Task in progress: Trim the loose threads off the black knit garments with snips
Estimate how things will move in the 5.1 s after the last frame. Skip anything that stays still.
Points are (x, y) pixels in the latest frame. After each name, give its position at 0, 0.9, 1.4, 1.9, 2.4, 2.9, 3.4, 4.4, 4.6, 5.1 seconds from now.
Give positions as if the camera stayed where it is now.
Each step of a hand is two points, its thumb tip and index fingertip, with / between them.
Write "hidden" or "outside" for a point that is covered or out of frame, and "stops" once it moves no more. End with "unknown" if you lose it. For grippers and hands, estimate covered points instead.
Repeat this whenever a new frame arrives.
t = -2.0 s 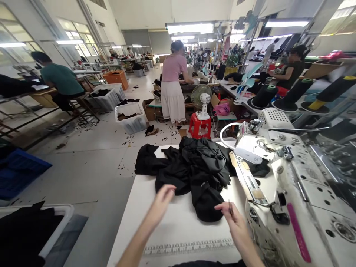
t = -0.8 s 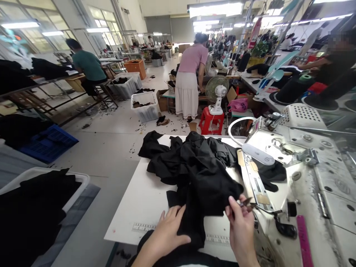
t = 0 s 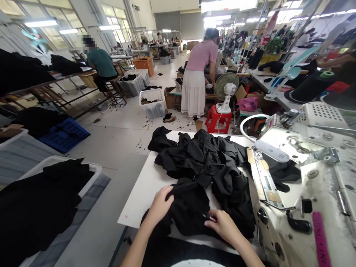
thread snips: (210, 218) (228, 198) (228, 199) (228, 200) (217, 199) (238, 220) (228, 221) (213, 212) (219, 206) (220, 223)
black knit garment: (234, 197) (233, 192) (209, 197) (181, 203) (183, 208) (199, 211) (199, 218) (200, 220) stops
black knit garment: (186, 209) (164, 206) (151, 209) (152, 213) (154, 220) (165, 207) stops
left hand: (170, 195)/(176, 188) (185, 202)/(191, 191) unknown
right hand: (207, 221)/(205, 220) (220, 196)/(217, 195) unknown

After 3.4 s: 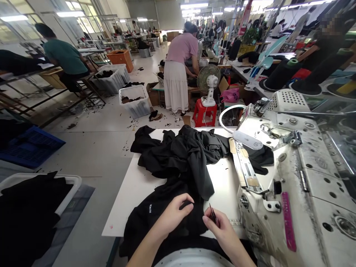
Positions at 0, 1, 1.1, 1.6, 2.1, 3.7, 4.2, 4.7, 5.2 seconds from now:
thread snips: (213, 215) (199, 209) (204, 202) (205, 220) (207, 189) (200, 226) (210, 211) (215, 205) (208, 191)
black knit garment: (184, 219) (184, 222) (184, 222) (181, 224) (140, 210) hidden hidden (44, 197) (44, 197)
black knit garment: (146, 219) (146, 219) (146, 219) (146, 219) (146, 219) (146, 219) (163, 216) (188, 214) (185, 218)
black knit garment: hidden hidden hidden hidden hidden (155, 163) (155, 163) (128, 207) (140, 203)
left hand: (194, 206)/(195, 207) (196, 212)/(193, 214) (191, 214)/(190, 215) (183, 204)/(179, 209) (98, 182)/(99, 187) unknown
right hand: (202, 214)/(207, 224) (200, 206)/(202, 216) (204, 203)/(198, 208) (190, 234)/(190, 216) (190, 192)/(192, 198) (176, 219)/(175, 226) (187, 214)/(179, 202) (215, 206)/(211, 201) (197, 189)/(204, 183)

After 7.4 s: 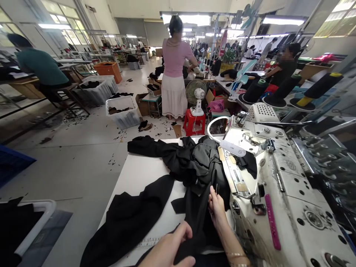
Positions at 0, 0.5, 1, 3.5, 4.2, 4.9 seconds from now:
thread snips: (216, 189) (218, 178) (228, 190) (207, 175) (198, 201) (189, 202)
black knit garment: (197, 222) (188, 222) (183, 228) (153, 226) (172, 210) (166, 221)
right hand: (210, 186)/(211, 198) (209, 173)/(204, 179) (216, 185)/(214, 183) (197, 174)/(197, 175) (184, 202)/(187, 193) (173, 203)/(176, 205)

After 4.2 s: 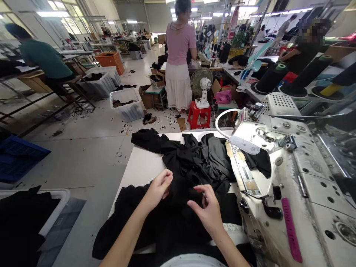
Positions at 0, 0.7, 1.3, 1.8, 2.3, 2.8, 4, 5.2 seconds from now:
thread snips: (205, 199) (196, 201) (189, 205) (186, 202) (199, 199) hidden (206, 209) (193, 178)
black knit garment: (178, 208) (170, 220) (170, 221) (173, 225) (174, 223) (173, 223) (174, 217) (133, 213)
left hand: (174, 175)/(172, 182) (183, 212)/(180, 206) (179, 198)/(176, 206) (183, 201)/(179, 211) (182, 201)/(178, 209) (161, 214)/(164, 219) (180, 200)/(176, 204) unknown
right hand: (189, 199)/(192, 190) (179, 202)/(182, 203) (190, 202)/(189, 211) (186, 201)/(187, 211) (186, 200)/(187, 200) (178, 202)/(180, 214) (190, 212)/(196, 216) (182, 176)/(184, 180)

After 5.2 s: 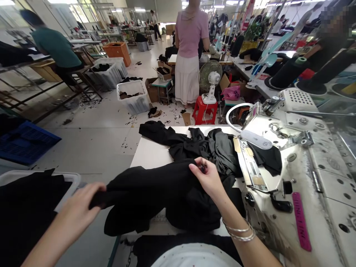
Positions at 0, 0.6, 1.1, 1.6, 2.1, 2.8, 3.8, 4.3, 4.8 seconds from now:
thread snips: (202, 168) (222, 177) (229, 183) hidden hidden (210, 167) (228, 189) (240, 205) (223, 195)
black knit garment: (150, 191) (146, 194) (139, 196) stops
black knit garment: (156, 133) (156, 133) (156, 133) (156, 133) (156, 133) (162, 125) (192, 210) (198, 215) (193, 219)
black knit garment: (196, 204) (203, 197) (211, 197) (204, 211) (212, 205) (214, 197) hidden hidden hidden
right hand: (191, 165)/(193, 169) (214, 173)/(215, 176) (223, 180)/(219, 176) (212, 186)/(217, 175) (220, 155)/(218, 156) (215, 170)/(213, 158) (215, 187)/(207, 183) (218, 205)/(215, 188) (215, 195)/(204, 184)

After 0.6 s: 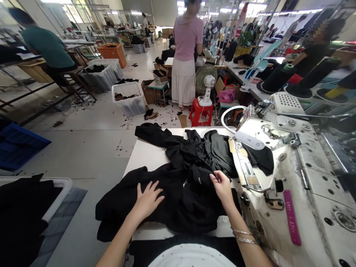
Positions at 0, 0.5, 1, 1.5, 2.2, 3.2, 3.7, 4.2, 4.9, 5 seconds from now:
thread snips: (217, 178) (224, 184) hidden hidden (206, 168) (223, 190) (235, 204) (218, 196) (201, 202) (201, 202)
black knit garment: (142, 197) (134, 200) stops
black knit garment: (152, 134) (152, 134) (152, 134) (152, 134) (158, 127) (188, 211) (194, 215) (189, 220) stops
black knit garment: (199, 199) (208, 199) (200, 213) (208, 206) (211, 198) hidden hidden hidden hidden hidden
left hand: (163, 195)/(164, 190) (204, 226)/(207, 228) (217, 255)/(226, 238) (222, 208)/(226, 206) (168, 130)/(168, 130) (203, 254)/(193, 257) (210, 223)/(212, 203) (201, 200)/(200, 202) (198, 199)/(202, 216) (198, 199)/(202, 216)
right hand: (210, 174)/(211, 177) (219, 181)/(215, 177) (208, 187)/(213, 176) (216, 156)/(213, 157) (211, 171)/(209, 159) (211, 188)/(203, 184) (214, 206)/(211, 188) (211, 195)/(200, 185) (203, 197)/(202, 207) (203, 197)/(202, 208)

